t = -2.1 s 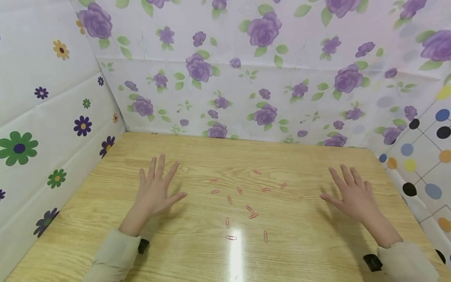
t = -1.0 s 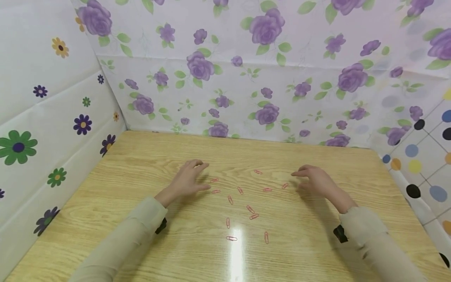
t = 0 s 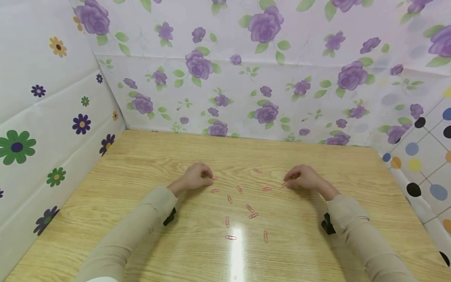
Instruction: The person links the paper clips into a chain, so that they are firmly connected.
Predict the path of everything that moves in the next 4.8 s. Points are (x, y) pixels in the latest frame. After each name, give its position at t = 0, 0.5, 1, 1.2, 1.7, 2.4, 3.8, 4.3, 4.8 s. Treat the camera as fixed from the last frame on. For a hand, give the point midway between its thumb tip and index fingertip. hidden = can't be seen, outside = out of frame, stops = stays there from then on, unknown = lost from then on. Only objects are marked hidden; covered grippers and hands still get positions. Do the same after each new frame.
pink paper clip: (214, 179) (215, 180) (215, 178) (216, 177) (217, 176) (222, 176) (236, 178) (238, 178) (240, 178)
pink paper clip: (284, 185) (284, 184) (286, 183) (286, 183) (284, 181) (274, 183) (252, 174) (245, 175) (245, 177)
left hand: (211, 179) (210, 180) (212, 178) (212, 176) (213, 175) (218, 177) (230, 178) (233, 178) (234, 178)
right hand: (281, 181) (282, 183) (283, 183) (283, 181) (282, 180) (275, 183) (252, 173) (245, 173) (245, 176)

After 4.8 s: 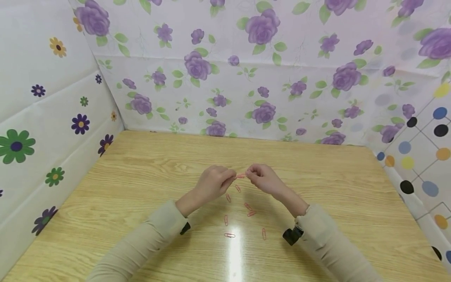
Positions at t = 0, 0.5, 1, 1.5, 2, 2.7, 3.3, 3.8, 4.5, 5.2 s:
pink paper clip: (243, 175) (247, 176) (247, 177) (243, 178) (243, 178) (242, 179) (242, 180) (240, 181) stops
pink paper clip: (265, 187) (265, 187) (265, 187) (265, 187) (265, 187) (265, 187) (265, 187) (265, 187) (259, 180) (254, 182)
right hand: (243, 174) (247, 176) (247, 175) (243, 176) (245, 176) (259, 178) (264, 185) (264, 187) (259, 181) (253, 182)

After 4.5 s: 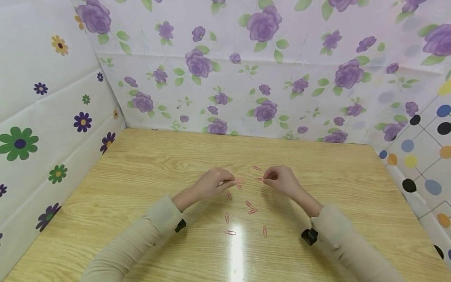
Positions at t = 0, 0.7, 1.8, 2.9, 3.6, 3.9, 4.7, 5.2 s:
pink paper clip: (260, 179) (255, 181) (249, 182) (249, 183) (247, 185) (247, 185) (250, 184) (243, 184)
right hand: (260, 180) (254, 181) (249, 182) (251, 182) (249, 183) (248, 184) (252, 181) (258, 172)

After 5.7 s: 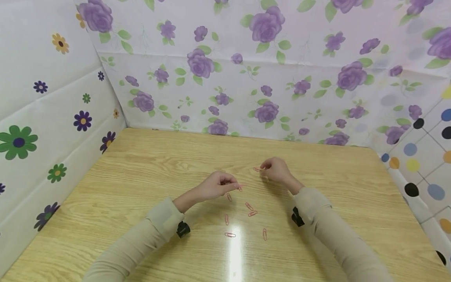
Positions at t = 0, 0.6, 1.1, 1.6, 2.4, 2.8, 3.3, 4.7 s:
pink paper clip: (257, 169) (256, 171) (258, 173) (257, 174) (253, 177) (249, 179) (247, 181) (248, 184)
right hand: (258, 170) (256, 171) (257, 172) (255, 175) (251, 179) (249, 179) (247, 182) (248, 185)

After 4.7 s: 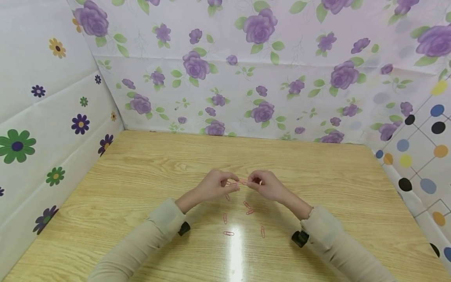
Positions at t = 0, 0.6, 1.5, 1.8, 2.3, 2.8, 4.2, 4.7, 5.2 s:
pink paper clip: (244, 183) (243, 183) (234, 182) (227, 178) (221, 178) (220, 176) (233, 171) (232, 172) (228, 174)
pink paper clip: (237, 188) (237, 188) (237, 188) (237, 188) (237, 188) (240, 189) (238, 170) (239, 173) (238, 175)
left hand: (237, 184) (236, 184) (225, 183) (219, 180) (214, 178) (214, 178) (226, 173) stops
right hand: (245, 184) (244, 183) (243, 183) (237, 183) (233, 185) (238, 186) (239, 171) (240, 173) (239, 175)

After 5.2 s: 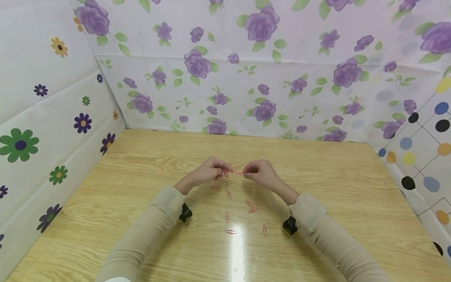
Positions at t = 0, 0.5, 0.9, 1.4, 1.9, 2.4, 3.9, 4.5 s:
pink paper clip: (240, 174) (239, 175) (239, 176) (228, 170) (218, 164) (212, 159) (220, 169) (221, 170)
pink paper clip: (215, 187) (215, 187) (215, 187) (215, 187) (215, 187) (215, 187) (226, 170) (229, 171)
left hand: (226, 169) (232, 175) (232, 175) (221, 168) (211, 162) (207, 159) (216, 169) (216, 171)
right hand: (240, 173) (240, 174) (240, 174) (237, 175) (227, 179) (217, 184) (225, 171) (230, 172)

